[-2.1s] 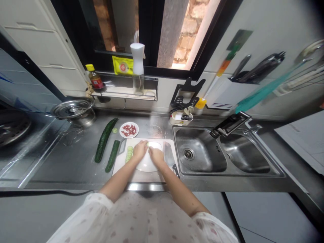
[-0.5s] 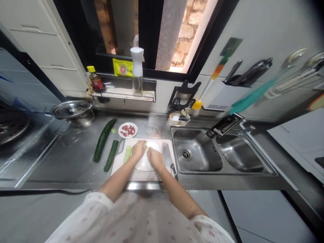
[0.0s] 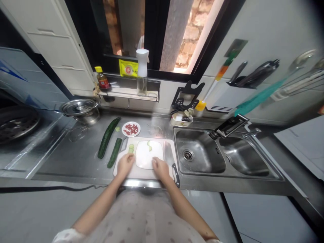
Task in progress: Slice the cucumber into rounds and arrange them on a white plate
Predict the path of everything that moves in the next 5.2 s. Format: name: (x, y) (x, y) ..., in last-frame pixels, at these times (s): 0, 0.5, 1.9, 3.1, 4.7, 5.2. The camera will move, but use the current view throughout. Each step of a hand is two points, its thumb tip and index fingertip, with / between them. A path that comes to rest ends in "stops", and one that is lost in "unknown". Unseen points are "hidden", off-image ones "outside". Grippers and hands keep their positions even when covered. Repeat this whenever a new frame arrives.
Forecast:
thin cucumber slice: hidden (128, 160) (146, 157) (144, 150) (148, 146) (148, 145)
left hand: (134, 157)/(134, 155) (128, 162)/(126, 160) (144, 154)/(141, 158) (147, 153)/(143, 148) (145, 147)/(144, 148) unknown
right hand: (154, 160)/(153, 158) (154, 164)/(152, 162) (149, 153)/(148, 155) (149, 153)/(147, 154) (152, 145)/(152, 146) (152, 145)/(152, 145)

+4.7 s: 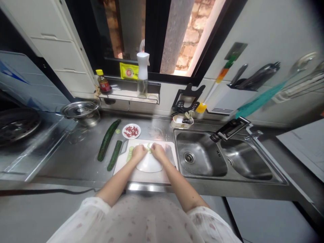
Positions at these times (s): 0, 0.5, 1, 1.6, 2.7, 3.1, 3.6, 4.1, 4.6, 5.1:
right hand: (153, 148)/(152, 148) (152, 147)/(152, 147) (153, 147)/(152, 146) (154, 147)/(154, 146) (156, 150)/(155, 148) (155, 152)/(154, 151) (157, 159)/(156, 159) (158, 161)/(156, 162) stops

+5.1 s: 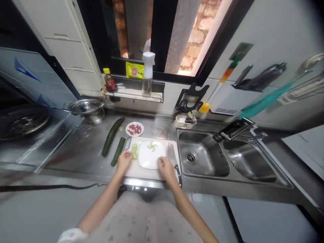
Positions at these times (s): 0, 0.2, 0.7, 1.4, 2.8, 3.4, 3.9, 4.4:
thin cucumber slice: (135, 155) (139, 154) (145, 154) (148, 155) (150, 157) (156, 161) (159, 159) (159, 159)
left hand: (133, 154)/(131, 153) (137, 152)/(134, 151) (144, 152)/(140, 148) (147, 151)/(147, 151) (150, 154)/(147, 147) (155, 159)/(153, 153) (155, 158)/(156, 154) (156, 158)/(157, 156)
right hand: (160, 160)/(158, 160) (158, 157)/(155, 156) (149, 151)/(148, 149) (151, 152)/(151, 154) (152, 155)/(151, 157) (157, 160)/(157, 162) (160, 160)/(160, 161) (160, 162)/(160, 163)

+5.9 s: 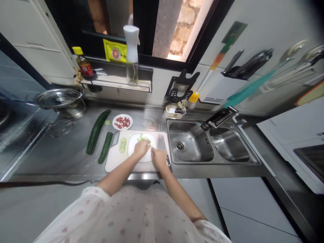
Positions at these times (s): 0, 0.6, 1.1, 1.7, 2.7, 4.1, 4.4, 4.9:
thin cucumber slice: (122, 150) (122, 150) (122, 150) (122, 150) (121, 149) (133, 151) stops
left hand: (150, 145)/(149, 143) (149, 145)/(149, 142) (149, 145)/(149, 143) (150, 144)/(150, 141) (122, 150)/(119, 148) (134, 150)/(131, 149) (134, 150)/(131, 147) (133, 146)/(136, 148)
right hand: (153, 152)/(153, 151) (152, 150)/(153, 150) (153, 150)/(153, 151) (153, 149)/(153, 149) (154, 155)/(151, 154) (137, 148)/(136, 145) (138, 147)/(136, 149) (140, 148)/(138, 149)

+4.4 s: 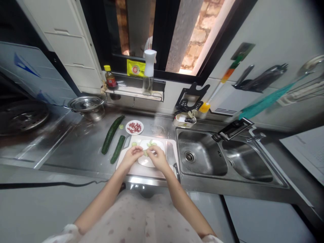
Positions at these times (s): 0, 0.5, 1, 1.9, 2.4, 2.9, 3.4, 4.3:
thin cucumber slice: (145, 153) (146, 154) (146, 155) (154, 151) (159, 150) (160, 151) stops
left hand: (144, 153)/(142, 150) (144, 149)/(146, 151) (145, 152)/(144, 147) (151, 153)/(149, 149) (155, 152)/(155, 150) (157, 152)/(157, 152) (157, 153)/(159, 152) (157, 155)/(160, 154)
right hand: (148, 150)/(147, 152) (150, 151)/(149, 153) (150, 152)/(149, 154) (156, 150)/(157, 153) (161, 150)/(163, 150) (162, 150)/(163, 150) (162, 151)/(162, 150) (163, 151)/(165, 150)

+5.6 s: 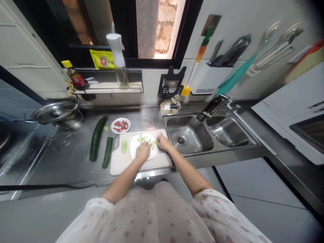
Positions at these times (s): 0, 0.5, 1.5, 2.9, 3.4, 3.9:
thin cucumber slice: (124, 151) (124, 151) (124, 151) (126, 145) (136, 144) (138, 142)
left hand: (149, 148)/(151, 146) (147, 152)/(149, 150) (130, 155)/(132, 152) (125, 145)/(123, 144) (135, 144)/(134, 141) (136, 141)/(137, 140)
right hand: (157, 141)/(157, 142) (157, 143)/(156, 144) (151, 152)/(150, 154) (147, 149)/(145, 151) (138, 143)/(137, 144) (141, 142)/(140, 144)

